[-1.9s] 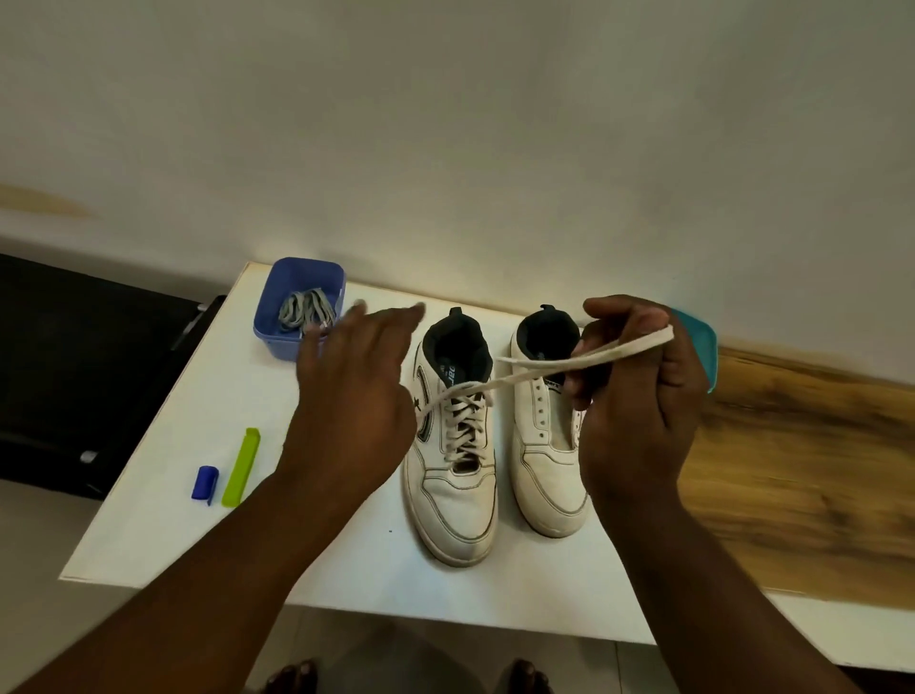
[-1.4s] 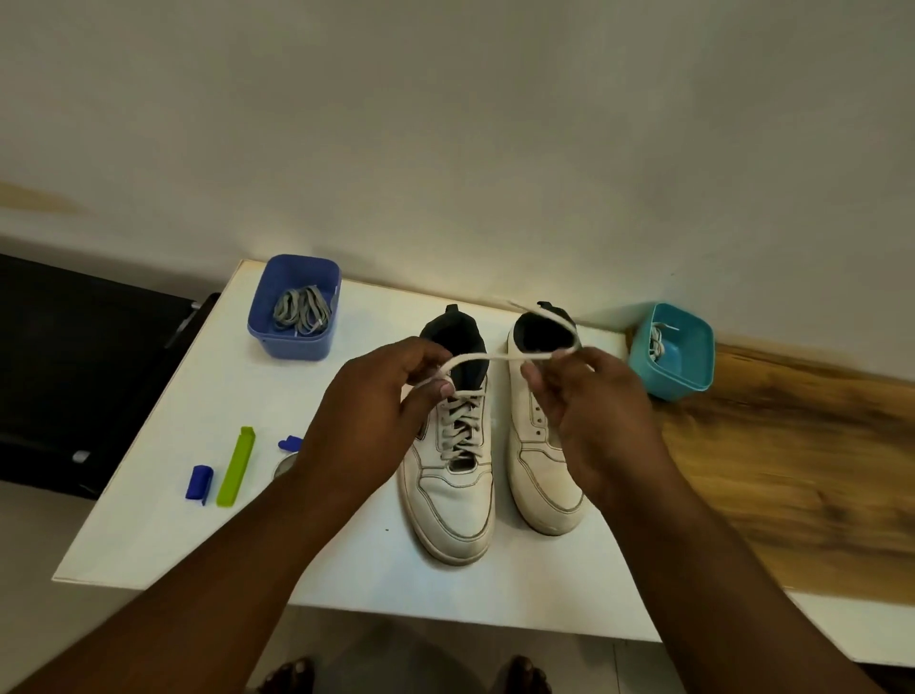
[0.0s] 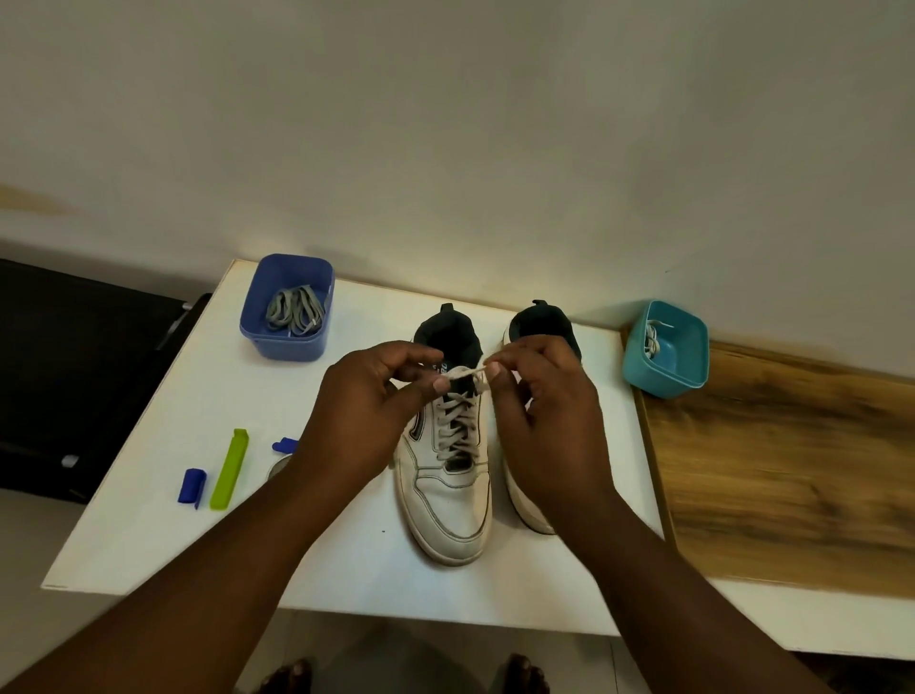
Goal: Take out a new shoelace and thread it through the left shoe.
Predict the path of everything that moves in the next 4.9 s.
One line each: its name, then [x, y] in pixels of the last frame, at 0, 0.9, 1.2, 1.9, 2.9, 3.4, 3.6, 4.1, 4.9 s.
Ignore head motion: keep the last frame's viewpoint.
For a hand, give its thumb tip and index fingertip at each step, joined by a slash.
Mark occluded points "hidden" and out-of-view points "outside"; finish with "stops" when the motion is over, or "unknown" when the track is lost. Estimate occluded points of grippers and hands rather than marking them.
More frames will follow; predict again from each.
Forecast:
white shoelace: [460, 384] [451, 411] [456, 402] [457, 403] [456, 403] [456, 399] [457, 400] [458, 401] [451, 391]
left hand: [441, 376]/[441, 353] [439, 396]/[434, 381] [423, 385]/[423, 384] [387, 389]/[394, 412] [438, 378]/[435, 362] [441, 377]/[451, 371] [442, 379]/[453, 369] [445, 380]/[454, 370] [452, 381]/[455, 367]
right hand: [497, 366]/[488, 371] [462, 423]/[479, 417] [509, 390]/[517, 408] [549, 387]/[561, 417] [482, 392]/[487, 398] [477, 389]/[478, 382] [481, 384]/[482, 384] [485, 376]/[475, 389] [466, 395]/[467, 379]

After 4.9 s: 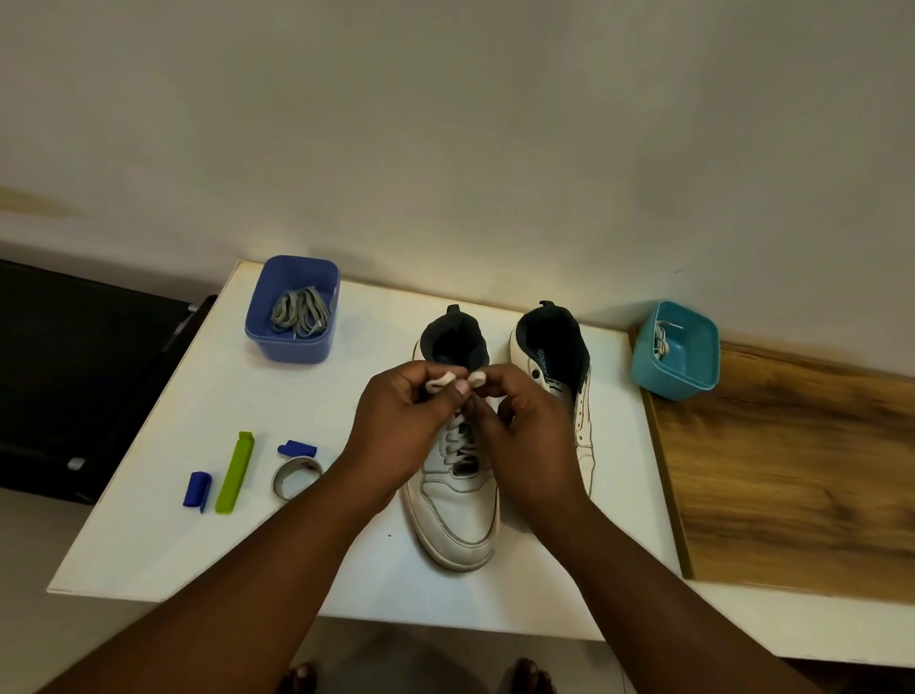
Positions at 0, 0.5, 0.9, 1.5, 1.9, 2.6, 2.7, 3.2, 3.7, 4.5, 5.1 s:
white shoelace: [459, 392] [456, 398] [467, 405] [463, 407] [465, 415] [460, 417] [464, 418] [463, 414] stops
left hand: [459, 382]/[463, 368] [467, 386]/[466, 377] [447, 380]/[436, 378] [441, 363]/[443, 381] [427, 361]/[430, 402] [431, 360]/[439, 398] [430, 361]/[438, 398] [434, 361]/[439, 400] [440, 358]/[426, 394] [429, 355]/[399, 366] [383, 357]/[411, 334]
right hand: [473, 397]/[474, 380] [484, 398]/[475, 388] [463, 427]/[471, 398] [500, 407]/[509, 408] [510, 423]/[522, 439] [477, 434]/[500, 408] [474, 439]/[504, 424] [491, 452]/[502, 460] [472, 451]/[517, 478] [487, 459]/[535, 481] [478, 471]/[518, 493]

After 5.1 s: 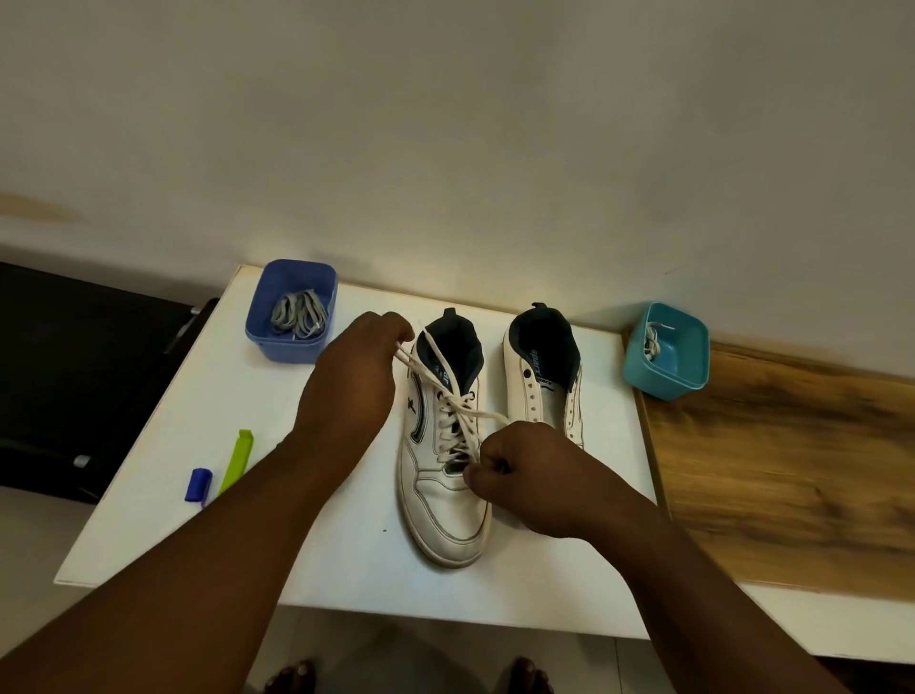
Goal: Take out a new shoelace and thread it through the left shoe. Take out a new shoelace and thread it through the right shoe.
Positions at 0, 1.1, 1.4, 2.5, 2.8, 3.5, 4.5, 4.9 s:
left hand: [378, 358]/[405, 335] [434, 344]/[396, 392] [452, 353]/[427, 376] [408, 342]/[406, 302] [428, 366]/[416, 322] [457, 336]/[414, 242] [652, 356]/[691, 247] [628, 360]/[630, 264]
right hand: [469, 467]/[507, 489] [454, 473]/[494, 495] [454, 471]/[496, 494] [487, 401]/[488, 375] [474, 435]/[474, 369] [478, 384]/[547, 297] [767, 313]/[890, 235] [663, 341]/[663, 330]

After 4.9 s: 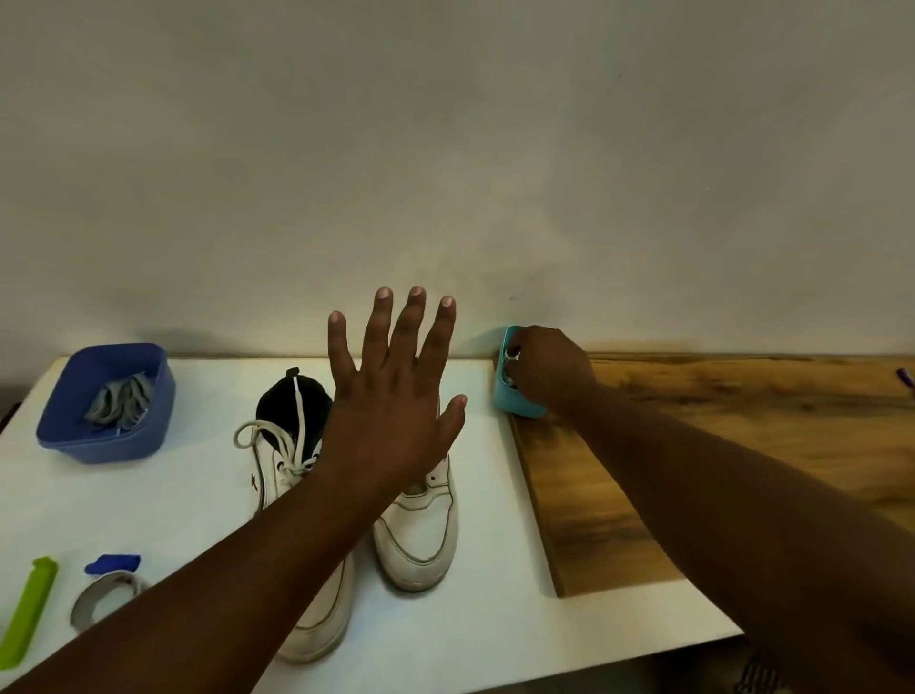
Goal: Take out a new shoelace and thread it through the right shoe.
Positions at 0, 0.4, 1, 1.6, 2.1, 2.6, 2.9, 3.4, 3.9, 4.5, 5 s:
white shoelace: [510, 366] [513, 330] [523, 159] [310, 268] [404, 268] [420, 176] [389, 372] [362, 327] [386, 483] [392, 360] [425, 548]
left hand: [457, 394]/[433, 303] [411, 429]/[388, 355] [357, 580]/[331, 489] [343, 361]/[336, 300] [331, 358]/[256, 253] [345, 362]/[369, 363] [324, 315]/[357, 330] [245, 291]/[274, 255] [221, 234]/[259, 225] [173, 361]/[170, 313] [238, 452]/[254, 411]
right hand: [516, 363]/[518, 352] [520, 367]/[523, 355] [534, 177]/[539, 135] [364, 248]/[325, 215] [457, 1]/outside outside [433, 239]/[474, 221] [465, 349]/[467, 326] [458, 342]/[480, 301] [558, 279]/[545, 276] [532, 462]/[516, 411]

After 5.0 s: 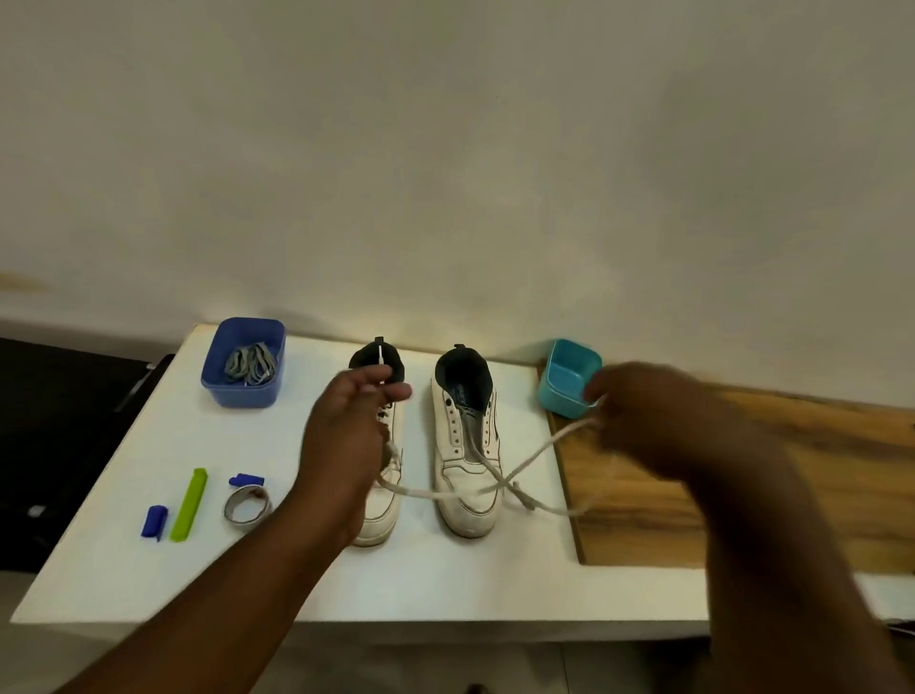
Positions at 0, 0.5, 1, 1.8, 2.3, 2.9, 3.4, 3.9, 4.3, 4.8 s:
white shoelace: [503, 482] [454, 506] [498, 504] [447, 507] [445, 502] [448, 503] [472, 506] [446, 509] [444, 512] [441, 517]
left hand: [378, 399]/[390, 372] [406, 428]/[410, 414] [399, 457]/[423, 436] [427, 432]/[436, 446] [405, 427]/[417, 440] [423, 458]/[428, 471] [442, 457]/[457, 452] [436, 426]/[443, 438] [421, 435]/[427, 429] [434, 444]/[437, 437]
right hand: [583, 436]/[572, 399] [483, 442]/[491, 448] [551, 447]/[564, 450] [451, 465]/[476, 457] [469, 419]/[458, 430] [462, 413]/[471, 396] [479, 429]/[473, 417] [448, 443]/[452, 425] [466, 439]/[465, 437] [454, 449]/[449, 448]

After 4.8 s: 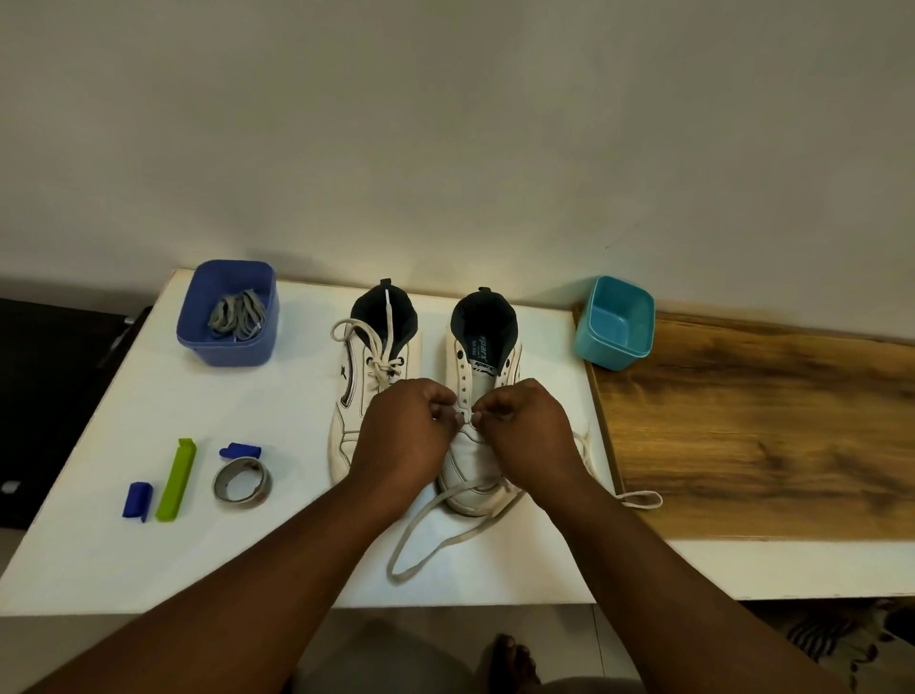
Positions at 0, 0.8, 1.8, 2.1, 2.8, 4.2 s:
white shoelace: [465, 489] [463, 490] [502, 470] [464, 449] [467, 446] [441, 414]
left hand: [454, 407]/[457, 398] [456, 412]/[459, 403] [450, 407]/[446, 400] [458, 409]/[457, 403] [414, 424]/[421, 413] [354, 377]/[348, 350]
right hand: [478, 411]/[472, 410] [473, 414]/[457, 409] [500, 367]/[492, 401] [497, 406]/[466, 378] [478, 419]/[470, 387] [477, 416]/[471, 384]

